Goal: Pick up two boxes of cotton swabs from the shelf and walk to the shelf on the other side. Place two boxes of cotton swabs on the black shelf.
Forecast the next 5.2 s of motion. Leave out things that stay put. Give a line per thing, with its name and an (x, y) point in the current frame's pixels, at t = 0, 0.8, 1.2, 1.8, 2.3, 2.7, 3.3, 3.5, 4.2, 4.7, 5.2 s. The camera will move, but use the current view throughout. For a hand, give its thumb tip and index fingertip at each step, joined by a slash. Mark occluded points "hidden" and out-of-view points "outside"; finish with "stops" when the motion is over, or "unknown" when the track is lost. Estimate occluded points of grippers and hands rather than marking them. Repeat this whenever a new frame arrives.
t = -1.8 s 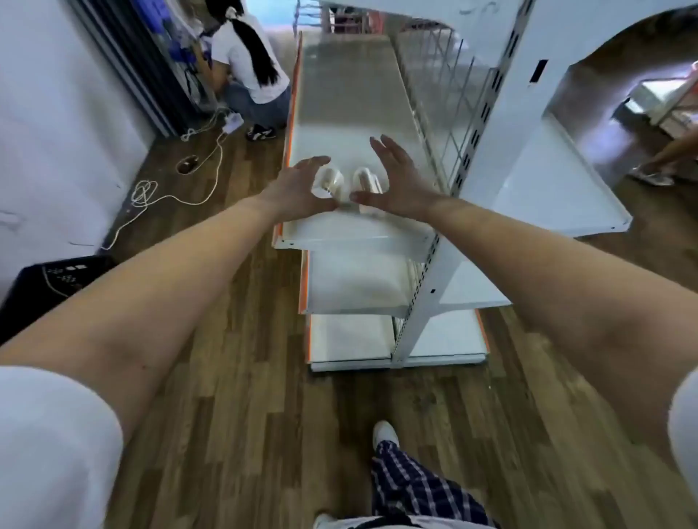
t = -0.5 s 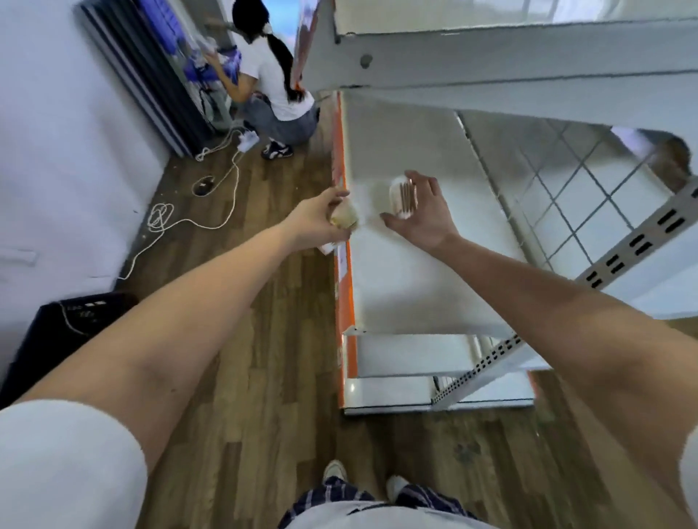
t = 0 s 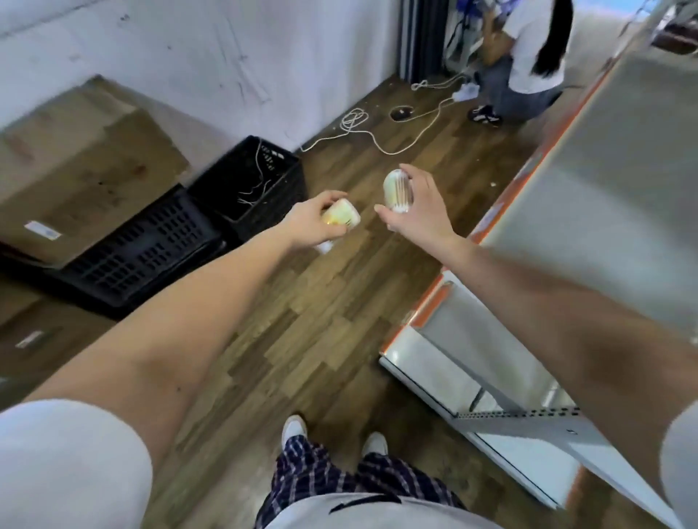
heart-shaped cotton swab box: (340, 215) outside outside hidden hidden hidden hidden hidden hidden hidden hidden
heart-shaped cotton swab box: (398, 191) outside outside hidden hidden hidden hidden hidden hidden hidden hidden
left hand: (349, 233)/(347, 199) outside outside unknown
right hand: (373, 208)/(399, 167) outside outside unknown

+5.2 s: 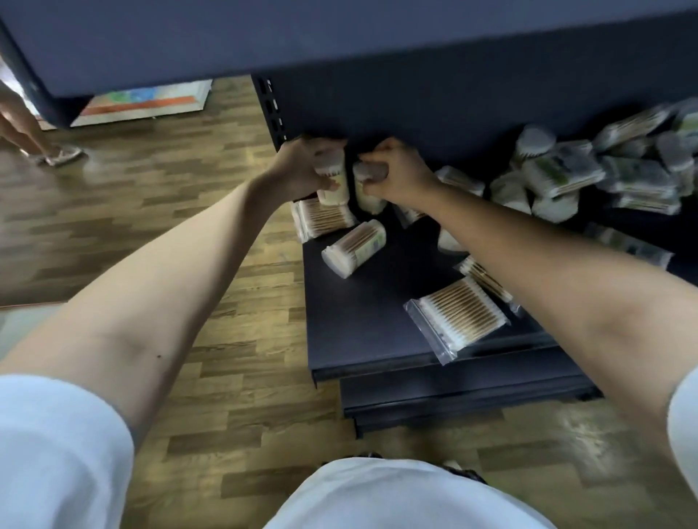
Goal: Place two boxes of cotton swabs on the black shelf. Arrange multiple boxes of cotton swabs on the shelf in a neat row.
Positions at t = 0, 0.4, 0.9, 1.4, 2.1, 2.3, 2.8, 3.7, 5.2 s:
heart-shaped cotton swab box: (332, 178) (344, 197) (348, 186) (343, 185) stops
heart-shaped cotton swab box: (370, 185) (384, 194) (376, 176) (372, 177) (372, 176) (373, 176) (379, 172) stops
heart-shaped cotton swab box: (354, 248) (354, 248) (354, 248) (354, 248) (354, 248) (354, 248) (367, 260) (394, 218) (397, 209)
heart-shaped cotton swab box: (452, 239) (452, 239) (452, 239) (452, 239) (452, 239) (452, 239) (452, 239) (447, 228) (453, 195)
left hand: (336, 189)/(341, 139) (346, 207)/(349, 162) (343, 205)/(327, 174) (344, 196)/(329, 157) (339, 196)/(305, 180) (326, 211)/(289, 195) (384, 271)/(379, 238) (403, 220)/(386, 199) (414, 234)/(379, 194)
right hand: (365, 186)/(363, 156) (379, 195)/(368, 171) (383, 187)/(377, 142) (377, 186)/(384, 155) (375, 183)/(381, 152) (382, 177)/(392, 138) (394, 185)/(391, 179) (454, 250)/(433, 209) (453, 213)/(453, 163)

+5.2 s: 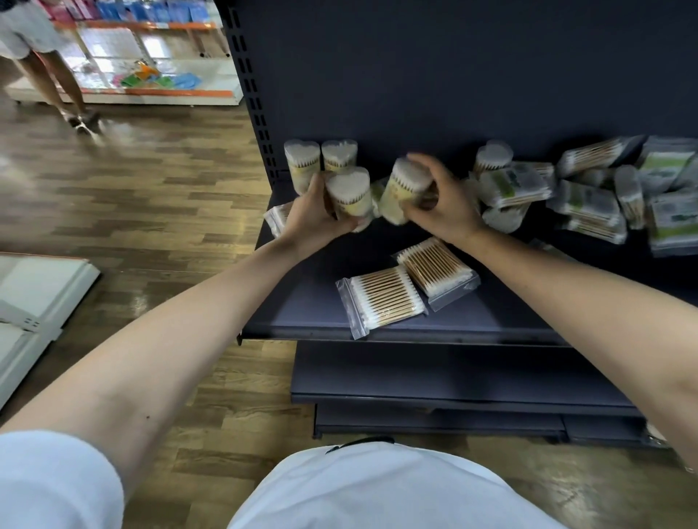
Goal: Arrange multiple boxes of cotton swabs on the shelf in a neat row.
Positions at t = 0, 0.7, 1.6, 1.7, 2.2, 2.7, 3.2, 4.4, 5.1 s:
heart-shaped cotton swab box: (351, 196) (326, 181) (367, 180) (369, 176) (377, 166) stops
heart-shaped cotton swab box: (404, 190) (380, 159) (410, 180) (412, 179) (410, 173) (412, 169) (412, 168) (402, 162) (404, 165)
small flat cotton swab pack: (278, 219) (278, 219) (278, 219) (278, 219) (278, 219) (278, 219) (278, 219) (312, 225) (341, 219)
left hand: (360, 220)/(336, 179) (340, 197)/(311, 171) (377, 197)/(351, 190) (380, 193)/(354, 197) (361, 184)/(360, 188) (382, 180)/(366, 190) (366, 181)/(350, 194) (315, 244)/(296, 202) (374, 226)/(379, 185)
right hand: (399, 206)/(406, 160) (378, 168)/(388, 134) (419, 187)/(411, 151) (417, 188)/(412, 151) (412, 175)/(411, 140) (415, 162)/(417, 141) (415, 169)/(431, 143) (398, 165)/(390, 141) (485, 182)/(478, 170)

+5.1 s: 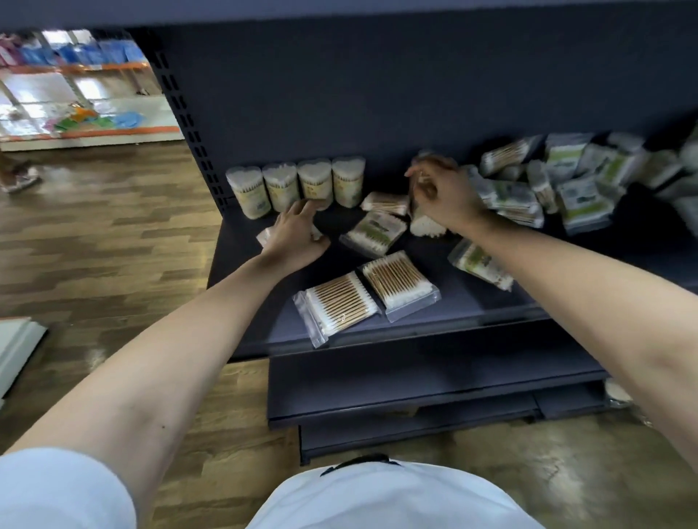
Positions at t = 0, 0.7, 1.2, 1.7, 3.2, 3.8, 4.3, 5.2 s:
heart-shaped cotton swab box: (425, 164) (425, 164) (425, 164) (425, 164) (424, 156) (434, 184) (372, 169) (207, 244)
heart-shaped cotton swab box: (426, 218) (426, 218) (426, 218) (422, 214) (492, 180) (488, 195) (425, 160) (234, 215)
small flat cotton swab pack: (286, 235) (331, 221) stops
green-label cotton swab bag: (373, 233) (394, 227) (394, 224) (381, 217) (377, 228) stops
left hand: (324, 238)/(324, 200) (406, 236)/(407, 196) (400, 236)/(405, 203) (391, 235)/(387, 213) (444, 184)/(441, 154) (447, 188)/(434, 156) (377, 165)/(368, 135) (208, 252)/(198, 225)
right hand: (417, 186)/(410, 177) (468, 227)/(462, 203) (477, 215)/(473, 187) (418, 237)/(420, 196) (483, 182)/(488, 168) (477, 197)/(488, 184) (412, 163)/(427, 151) (219, 213)/(237, 206)

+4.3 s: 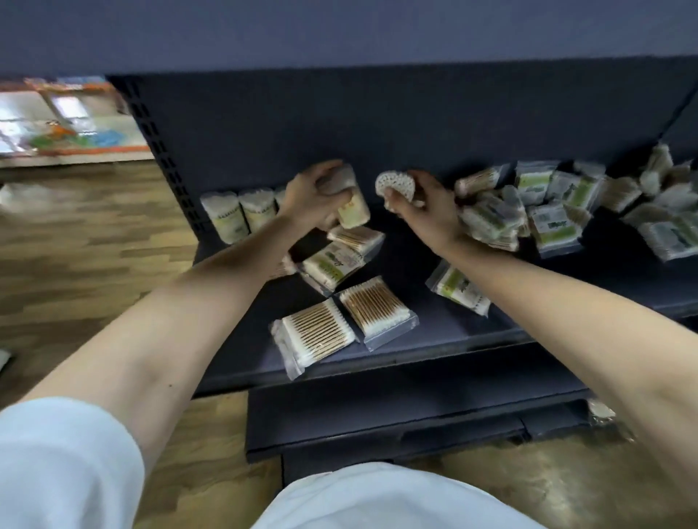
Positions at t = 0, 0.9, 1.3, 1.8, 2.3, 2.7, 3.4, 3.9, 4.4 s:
heart-shaped cotton swab box: (346, 196) (176, 274) (206, 260) (226, 247) (226, 249) (225, 235) (227, 234) (224, 233) (221, 233)
heart-shaped cotton swab box: (396, 190) (212, 243) (263, 237) (259, 242) (263, 242) (270, 226) (264, 227) (260, 227) (258, 229)
left hand: (351, 192)/(342, 162) (176, 282)/(167, 254) (212, 271)/(198, 245) (241, 269)/(219, 232) (245, 273)/(212, 248) (241, 256)/(214, 242) (235, 256)/(211, 233) (230, 253)/(208, 235) (237, 257)/(208, 237)
right hand: (385, 191)/(399, 179) (188, 242)/(209, 233) (264, 215)/(276, 219) (250, 225)/(260, 227) (258, 257)/(269, 214) (249, 245)/(282, 227) (253, 249)/(280, 219) (253, 248)/(277, 228) (250, 249)/(275, 231)

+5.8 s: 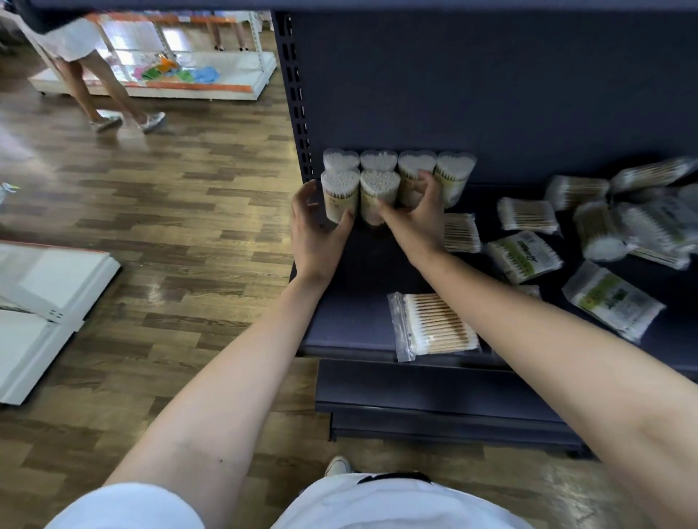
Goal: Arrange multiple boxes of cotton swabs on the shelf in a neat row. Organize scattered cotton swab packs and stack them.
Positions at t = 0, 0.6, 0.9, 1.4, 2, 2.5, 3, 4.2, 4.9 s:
green-label cotton swab bag: hidden (642, 226) (642, 226) (642, 226) (635, 229) (618, 240) (574, 239) (584, 238) (584, 238)
clear cotton swab box: hidden hidden hidden outside outside (675, 211) (693, 209) outside outside
green-label cotton swab bag: (651, 175) (651, 175) (651, 175) (651, 175) (651, 175) (651, 175) (651, 175) (689, 198) outside
left hand: (352, 211)/(316, 186) (479, 240)/(463, 191) (558, 232)/(544, 176) (601, 241)/(583, 201) (691, 227)/(665, 190) (674, 244)/(651, 222) (631, 225)/(616, 205) (656, 198)/(640, 174) outside
right hand: (378, 200)/(418, 173) (522, 193)/(564, 171) (624, 216)/(685, 194) (684, 244)/outside outside (658, 237)/(659, 202) outside outside outside

